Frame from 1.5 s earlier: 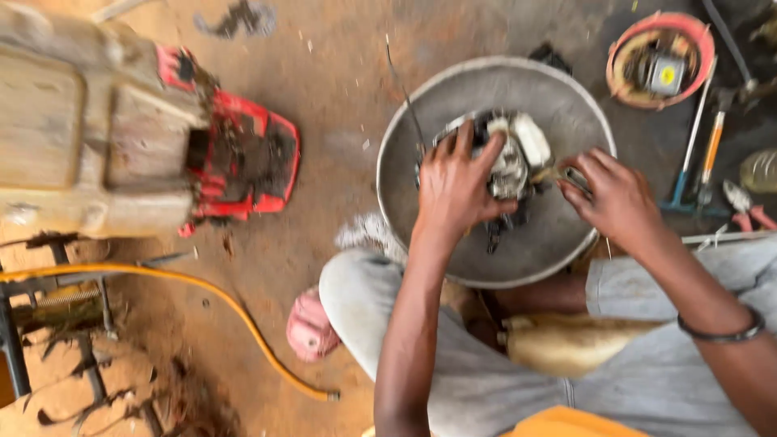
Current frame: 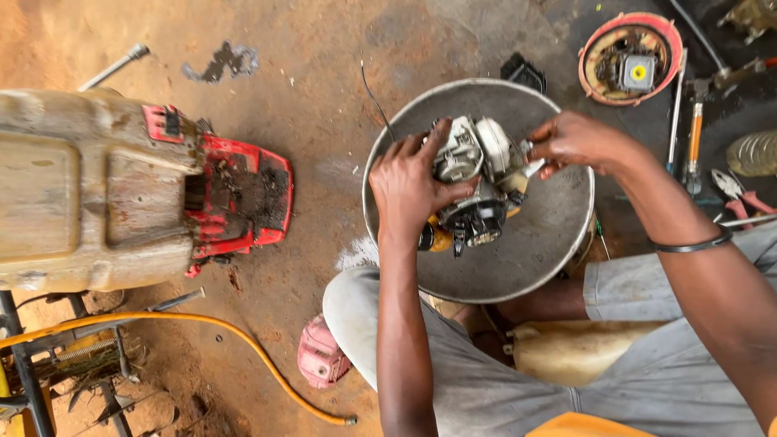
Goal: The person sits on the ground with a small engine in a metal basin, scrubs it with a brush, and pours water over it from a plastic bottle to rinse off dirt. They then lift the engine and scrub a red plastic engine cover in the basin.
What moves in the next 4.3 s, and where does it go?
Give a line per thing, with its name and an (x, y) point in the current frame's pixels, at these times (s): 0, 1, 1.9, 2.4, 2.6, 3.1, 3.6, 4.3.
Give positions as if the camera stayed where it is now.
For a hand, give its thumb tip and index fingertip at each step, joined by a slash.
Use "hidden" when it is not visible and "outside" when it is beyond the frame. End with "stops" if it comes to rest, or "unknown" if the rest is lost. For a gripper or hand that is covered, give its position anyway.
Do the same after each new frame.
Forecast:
small white-handled brush: (524, 172) (521, 143) (543, 165) (508, 257) (494, 247) (487, 245) (480, 245) (493, 248)
left hand: (484, 190)/(444, 119) (483, 197)/(449, 129) (490, 186)/(447, 125) (483, 179)/(428, 132) stops
right hand: (527, 154)/(524, 140) (527, 156)/(520, 141) (560, 170)/(556, 148) (531, 282)/(528, 260) (511, 275)/(496, 247) (519, 265)/(491, 243) (502, 272)/(481, 249) (523, 279)/(497, 246)

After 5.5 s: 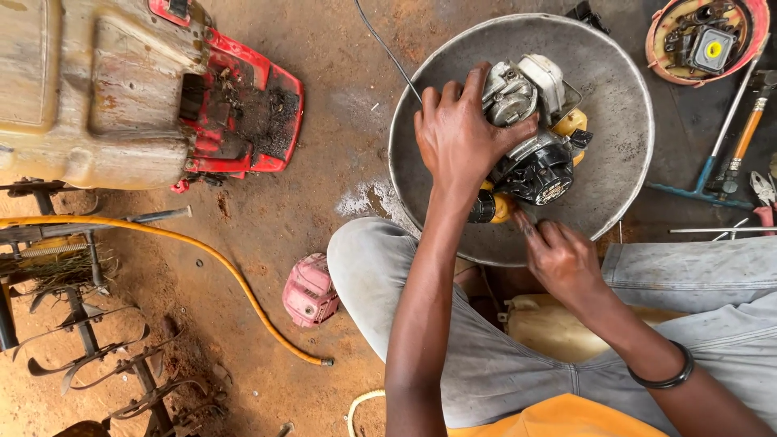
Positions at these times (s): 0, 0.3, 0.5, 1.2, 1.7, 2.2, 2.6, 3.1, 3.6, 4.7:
small engine with yellow fuel tank: (529, 136) (529, 134) (529, 138) (525, 138) (522, 135) (522, 137) (526, 127) (521, 139) (519, 142) (512, 146)
small white-handled brush: (515, 209) (516, 204) (517, 207) (535, 208) (569, 212) (604, 150) (599, 141) (573, 122) (575, 78) (580, 128)
left hand: (542, 133)/(484, 67) (539, 126)/(486, 62) (541, 131)/(486, 66) (536, 128)/(482, 64) (526, 125)/(469, 65) (529, 120)/(473, 59) (531, 99)/(470, 55) (531, 111)/(469, 71) (535, 115)/(472, 73) (541, 131)/(485, 73)
right hand: (543, 235)/(519, 209) (537, 231)/(516, 205) (544, 240)/(518, 205) (552, 233)/(538, 203) (580, 228)/(589, 228) (608, 158)/(619, 134) (601, 149)/(609, 126) (568, 143)/(559, 115) (578, 78)/(579, 59) (575, 129)/(571, 104)

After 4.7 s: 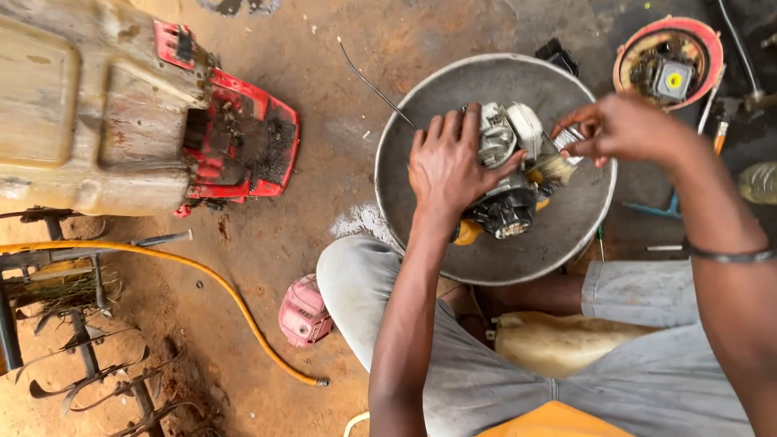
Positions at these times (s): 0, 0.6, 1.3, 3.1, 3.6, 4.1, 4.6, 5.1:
small engine with yellow fuel tank: (499, 171) (499, 174) (496, 173) (492, 169) (484, 172) (486, 174) (483, 176) (494, 187)
small white-handled brush: (565, 152) (561, 175) (555, 166) hidden hidden hidden hidden hidden
clear plastic bottle with orange cap: (760, 182) (760, 182) (760, 182) hidden (661, 178) (654, 133) (605, 64) (584, 36)
left hand: (525, 158)/(470, 106) (521, 158)/(468, 106) (488, 189)/(475, 107) (504, 202)/(467, 94) (497, 229)/(480, 114) (472, 185)/(480, 114) (480, 161)/(465, 129) (478, 175)/(471, 139)
right hand: (559, 153)/(555, 129) (571, 179)/(572, 174) (542, 170)/(537, 148) unknown

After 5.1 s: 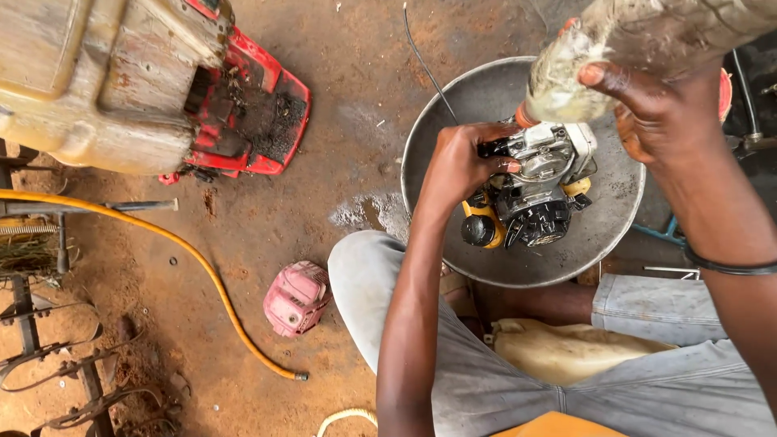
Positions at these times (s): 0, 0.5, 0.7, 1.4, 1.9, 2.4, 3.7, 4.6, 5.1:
clear plastic bottle with orange cap: (656, 36) (682, 62) (682, 49) (739, 124) (710, 140) (653, 231) (635, 186) (721, 135) (710, 183)
left hand: (517, 165)/(516, 128) (512, 152)/(527, 134) (522, 152)/(528, 127) (556, 190)/(571, 120) (510, 179)/(505, 125) (506, 180)/(463, 128) (469, 144)/(444, 162) (470, 140)/(450, 154) (460, 139)/(445, 154)
right hand: (586, 82)/(614, 41) (620, 97)/(671, 21) (621, 85)/(677, 15) (680, 152)/(695, 130) (586, 170)/(596, 128) (588, 244)/(583, 206) (594, 201)/(594, 157) (758, 122)/(722, 109) (770, 190)/(752, 164)

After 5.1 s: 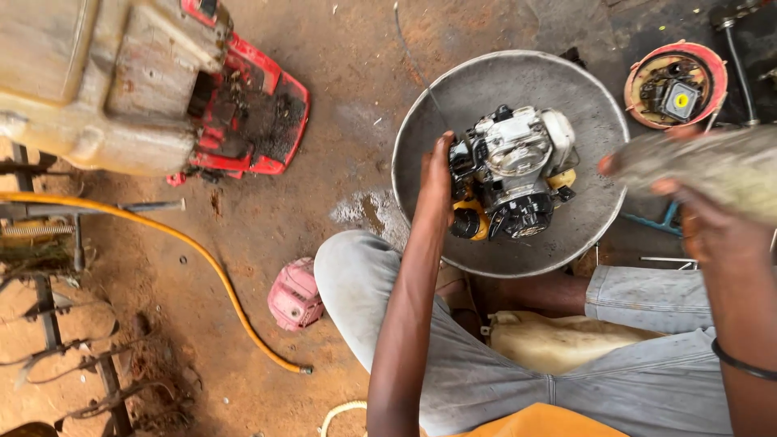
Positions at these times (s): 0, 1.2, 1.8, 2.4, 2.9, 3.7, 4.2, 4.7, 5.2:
small engine with yellow fuel tank: (512, 172) (515, 168) (506, 165) (507, 166) (519, 160) (485, 151) (478, 153) (479, 148) (486, 149)
clear plastic bottle with orange cap: (710, 170) outside outside (652, 51) (751, 51) outside (740, 146) (733, 208) (692, 227)
left hand: (449, 134)/(438, 149) (536, 153)/(532, 71) (549, 192)/(532, 112) (525, 171)/(471, 123) (525, 182)/(513, 115) (461, 125)/(435, 100) (440, 131)/(419, 109) (440, 132)/(420, 110) (453, 129)/(429, 108)
right hand: (768, 176)/(751, 149) (669, 145)/(686, 134) (615, 114)/(644, 49) (561, 103)/(566, 50) (634, 74)/(652, 18) (659, 154)/(673, 127) (645, 148)/(651, 121) (631, 202)/(633, 170) (593, 223)/(595, 205)

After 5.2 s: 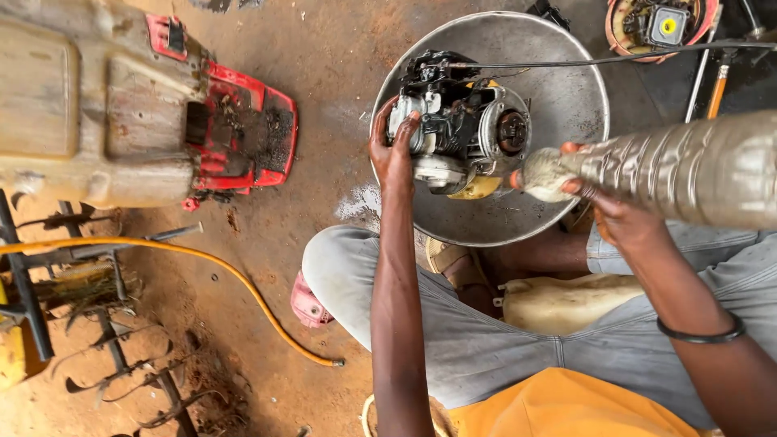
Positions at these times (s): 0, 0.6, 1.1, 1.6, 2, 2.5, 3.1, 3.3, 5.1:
small engine with yellow fuel tank: (454, 127) (449, 129) (448, 137) (462, 144) (471, 138) (500, 139) (486, 136) (481, 131) (482, 140)
clear plastic bottle with orange cap: (668, 170) (662, 163) (700, 62) (764, 120) outside outside outside (773, 148) (652, 78)
left hand: (415, 115)/(392, 98) (415, 110)/(389, 102) (402, 114)/(385, 112) (421, 109)/(402, 91) (419, 120)/(399, 99) (452, 140)/(442, 103) (443, 135)/(432, 99) (449, 131)/(438, 95) (495, 154)/(473, 85)
right hand: (569, 183)/(565, 164) (589, 163)/(602, 134) (610, 81)/(626, 34) (726, 90)/(673, 78) (653, 80)/(667, 35) (687, 79)/(659, 41) (772, 100)/(747, 57) (720, 111)/(712, 62) (618, 43)/(568, 44)

